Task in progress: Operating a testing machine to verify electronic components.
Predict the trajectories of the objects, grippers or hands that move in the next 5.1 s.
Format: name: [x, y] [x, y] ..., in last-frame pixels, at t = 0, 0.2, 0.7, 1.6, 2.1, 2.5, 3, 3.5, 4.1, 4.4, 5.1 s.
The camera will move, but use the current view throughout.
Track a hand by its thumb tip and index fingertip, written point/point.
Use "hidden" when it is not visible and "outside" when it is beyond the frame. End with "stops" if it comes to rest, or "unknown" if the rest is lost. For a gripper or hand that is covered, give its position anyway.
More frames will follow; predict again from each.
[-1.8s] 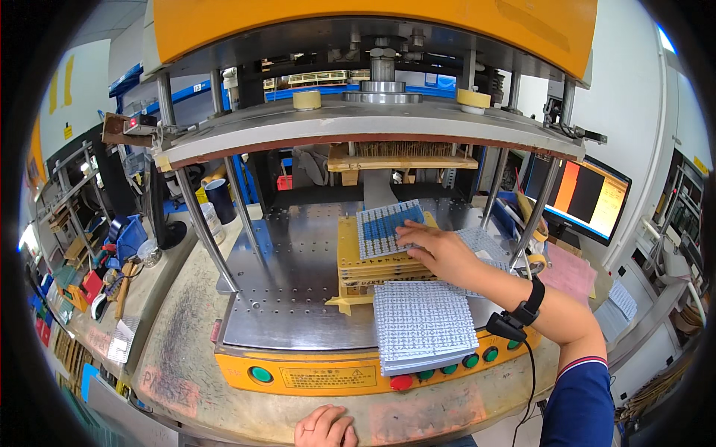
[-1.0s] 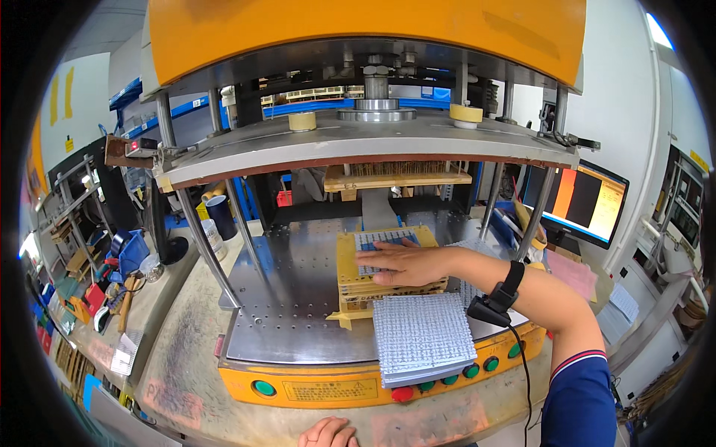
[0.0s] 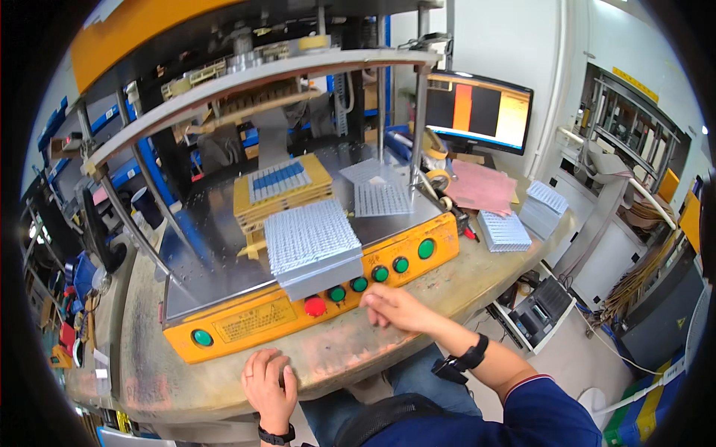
left hand: [287, 372]/[285, 364] [286, 375]/[281, 366] [247, 366]/[248, 358] [241, 367]/[223, 358] [237, 370]/[227, 365] [239, 369]/[232, 372] [242, 366]/[238, 375] [242, 365]/[235, 372] stops
right hand: [368, 301]/[365, 306] [356, 300]/[352, 308] [353, 302]/[352, 308] [363, 333]/[361, 332] [362, 333]/[362, 332] [364, 335]/[364, 333] [381, 320]/[380, 312] [365, 328]/[360, 295] stops

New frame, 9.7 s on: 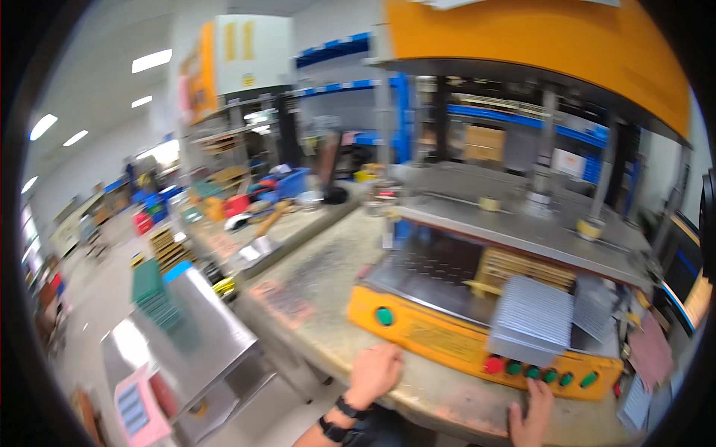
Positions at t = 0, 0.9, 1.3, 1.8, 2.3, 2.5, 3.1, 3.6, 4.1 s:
left hand: [395, 360]/[396, 358] [386, 354]/[379, 353] [386, 355]/[376, 358] [389, 355]/[379, 353] stops

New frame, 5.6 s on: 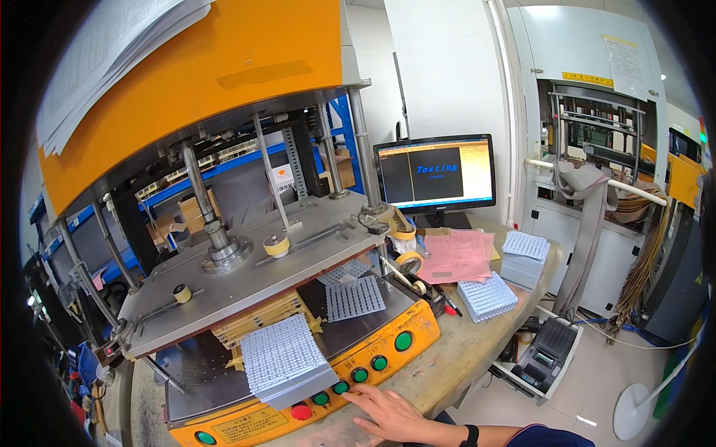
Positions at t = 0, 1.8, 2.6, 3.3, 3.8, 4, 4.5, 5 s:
white circuit board panel with blue tape: hidden hidden hidden hidden [249, 295] [249, 296] [259, 399] outside
left hand: outside outside outside outside [226, 344]/[220, 332] [237, 330]/[231, 316] [247, 436]/[229, 420] outside
right hand: [357, 420]/[349, 393] [357, 420]/[348, 393] [306, 333]/[293, 308] [317, 305]/[299, 296] [289, 313]/[283, 294] [282, 313]/[279, 295] [340, 422]/[319, 414] outside

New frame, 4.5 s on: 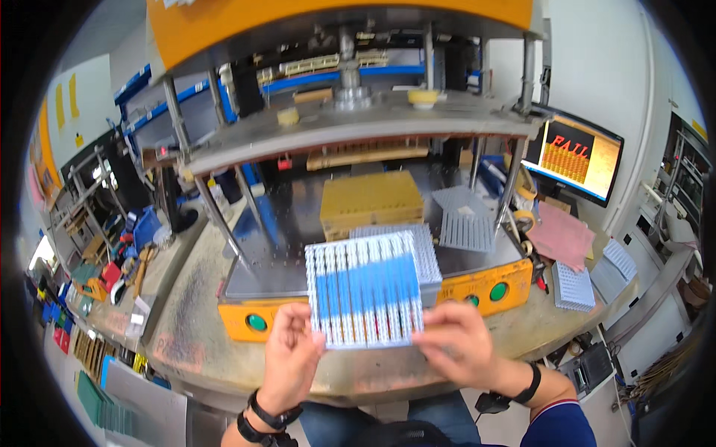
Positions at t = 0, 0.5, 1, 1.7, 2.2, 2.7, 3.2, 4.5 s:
white circuit board panel with blue tape: [365, 289] [335, 376] stops
left hand: [323, 326]/[311, 305] [315, 412]/[302, 381] [312, 410]/[303, 383] [313, 420]/[304, 388] [310, 417]/[303, 387] stops
right hand: [425, 341]/[414, 325] [397, 404]/[382, 402] [393, 405]/[378, 401] [387, 418]/[384, 412] [389, 413]/[379, 410] [386, 415]/[381, 408] [388, 414]/[380, 408] [392, 404]/[377, 399]

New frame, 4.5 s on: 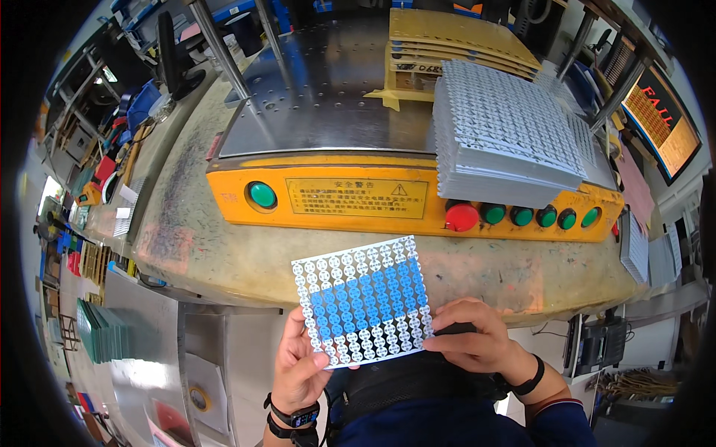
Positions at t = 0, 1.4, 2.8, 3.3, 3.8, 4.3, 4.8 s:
white circuit board panel with blue tape: [362, 301] [366, 298] [362, 300] [404, 206] [511, 110] stops
left hand: [326, 356]/[318, 302] [329, 347]/[323, 299] [329, 355]/[321, 303] [313, 288]/[317, 188] [192, 143]/[181, 124] [119, 190]/[112, 186] [137, 179]/[135, 176]
right hand: [439, 346]/[426, 343] [438, 346]/[429, 343] [441, 344]/[428, 339] [465, 340]/[464, 326] [492, 295]/[489, 286] [485, 287]/[481, 277] [486, 285]/[485, 271]

